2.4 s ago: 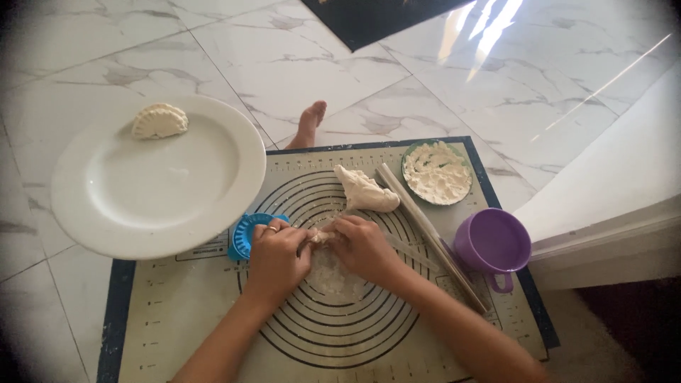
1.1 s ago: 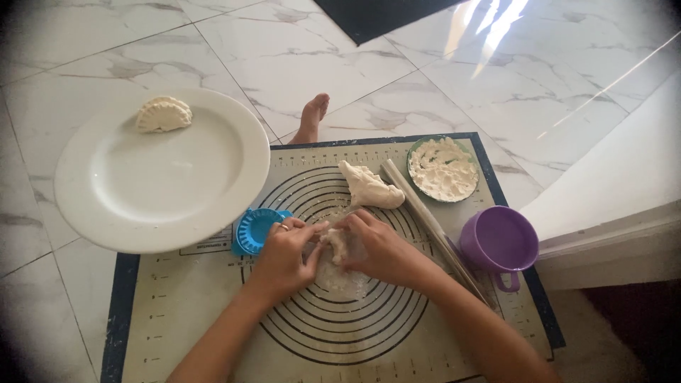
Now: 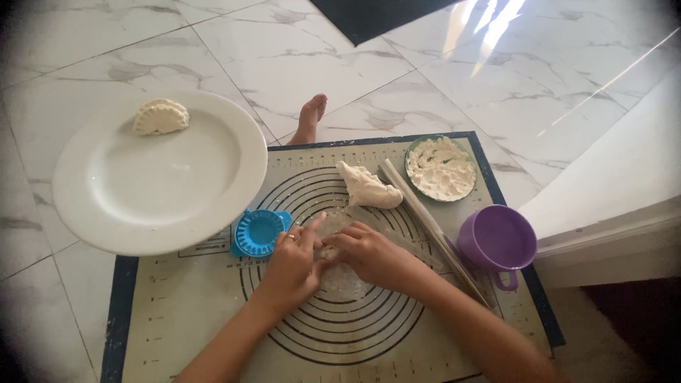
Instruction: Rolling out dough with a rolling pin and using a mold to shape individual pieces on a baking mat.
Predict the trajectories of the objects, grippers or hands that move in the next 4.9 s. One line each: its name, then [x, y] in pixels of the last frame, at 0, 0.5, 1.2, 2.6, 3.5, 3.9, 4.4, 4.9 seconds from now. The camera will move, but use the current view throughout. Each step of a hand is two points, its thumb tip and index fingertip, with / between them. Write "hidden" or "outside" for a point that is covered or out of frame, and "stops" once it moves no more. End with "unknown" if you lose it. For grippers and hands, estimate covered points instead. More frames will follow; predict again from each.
small piece of dough: [328, 253] [324, 245] [324, 240] [324, 239] [330, 244] [336, 249] [333, 251] [332, 255]
left hand: [323, 261]/[323, 216] [321, 252]/[324, 223] [323, 258]/[320, 228] [321, 242]/[319, 235] [322, 245]/[317, 240] [326, 246]/[325, 238] [349, 270]/[318, 224] [334, 269]/[319, 226]
right hand: [335, 259]/[325, 244] [334, 246]/[326, 242] [335, 252]/[327, 236] [329, 243]/[329, 239] [352, 257]/[334, 241] [348, 267]/[336, 244] [346, 262]/[334, 239] [347, 260]/[326, 239]

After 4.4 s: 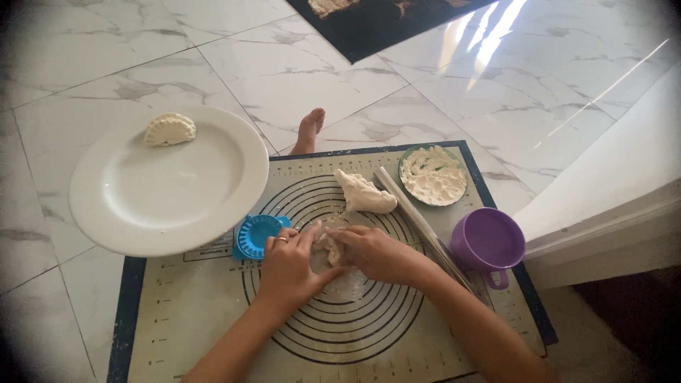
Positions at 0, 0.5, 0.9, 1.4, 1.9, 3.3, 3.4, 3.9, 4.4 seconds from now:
small piece of dough: [332, 250] [331, 254] [324, 248] [321, 240] [318, 232] [325, 247] [325, 246] [326, 238] [332, 241]
left hand: [347, 268]/[318, 224] [333, 268]/[318, 226] [329, 261]/[314, 241] [317, 246]/[311, 238] [319, 234]/[310, 236] [326, 256]/[321, 240] [326, 249]/[321, 237] [323, 242]/[318, 243] [324, 247]/[320, 236]
right hand: [344, 260]/[332, 238] [345, 258]/[325, 238] [336, 255]/[321, 237] [328, 245]/[324, 235] [328, 230]/[322, 233] [334, 249]/[332, 253] [331, 246]/[329, 244] [333, 237]/[329, 238] [350, 255]/[332, 243]

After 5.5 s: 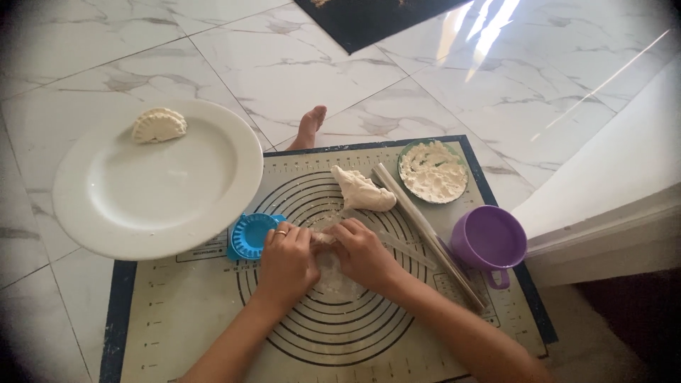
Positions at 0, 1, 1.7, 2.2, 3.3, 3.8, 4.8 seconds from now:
small piece of dough: [322, 238] [329, 253] [324, 249] [325, 245] [333, 246] [329, 245] [320, 237]
left hand: [311, 249]/[309, 244] [322, 263]/[320, 245] [320, 255]/[318, 241] [322, 242]/[318, 243] [325, 248]/[317, 241] [345, 257]/[320, 237] [324, 238]/[317, 239]
right hand: [330, 240]/[326, 236] [336, 262]/[333, 247] [330, 255]/[328, 249] [332, 245]/[332, 241] [350, 259]/[339, 243] [342, 273]/[338, 235] [331, 237]/[318, 233]

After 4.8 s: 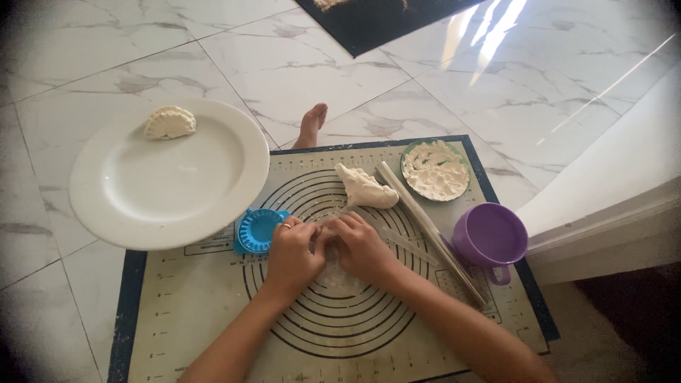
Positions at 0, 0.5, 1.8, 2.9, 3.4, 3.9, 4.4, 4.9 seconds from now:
small piece of dough: [322, 232] [322, 235] [326, 231] [323, 234] [322, 231] [328, 243] [325, 240] [319, 254]
left hand: [326, 233]/[320, 234] [315, 232]/[315, 233] [317, 236]/[320, 230] [326, 250]/[315, 225] [314, 241]/[315, 234] [315, 246]/[310, 239] [326, 259]/[317, 226] [312, 272]/[310, 249]
right hand: [333, 232]/[321, 228] [335, 232]/[326, 226] [326, 238]/[330, 232] [333, 235]/[330, 224] [330, 232]/[328, 227] [334, 251]/[321, 231] [328, 252]/[330, 227] [327, 265]/[328, 246]

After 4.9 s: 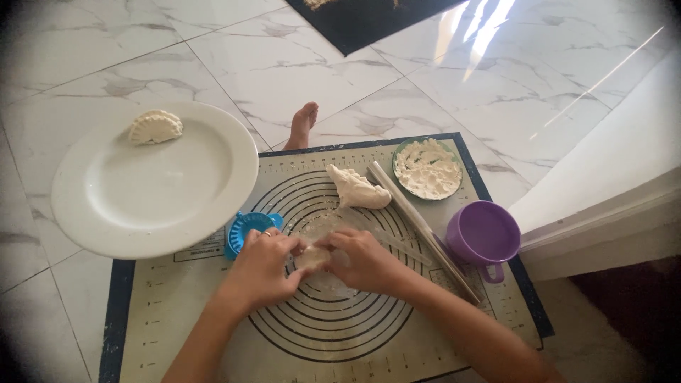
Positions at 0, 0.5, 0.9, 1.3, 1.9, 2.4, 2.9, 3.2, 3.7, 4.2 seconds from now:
small piece of dough: [312, 256] [316, 260] [319, 248] [318, 247] [317, 245] [314, 239] [316, 247] [318, 248] [317, 242] [311, 240]
left hand: [305, 275]/[303, 252] [310, 266]/[309, 253] [310, 259]/[313, 241] [310, 252]/[309, 246] [312, 246]/[307, 249] [311, 253]/[306, 238] [309, 256]/[308, 241] [311, 250]/[309, 245] [313, 244]/[307, 247] [315, 254]/[306, 235]
right hand: [320, 267]/[320, 248] [324, 267]/[321, 249] [321, 256]/[323, 242] [322, 249]/[324, 245] [322, 244]/[325, 245] [325, 247]/[322, 249] [323, 253]/[326, 247] [324, 248]/[325, 250] [324, 243]/[326, 243] [325, 243]/[323, 244]

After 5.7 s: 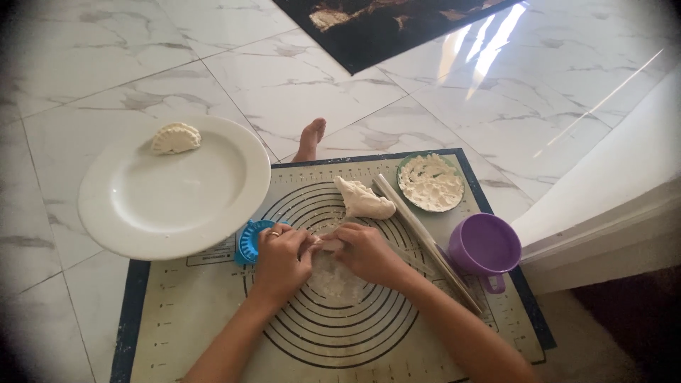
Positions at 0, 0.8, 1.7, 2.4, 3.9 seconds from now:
left hand: [314, 247]/[314, 243] [327, 246]/[320, 242] [314, 244]/[304, 226] [313, 264]/[314, 238] [310, 247]/[306, 233]
right hand: [334, 256]/[330, 246] [324, 245]/[324, 242] [320, 263]/[312, 218] [319, 262]/[319, 238] [328, 261]/[324, 239]

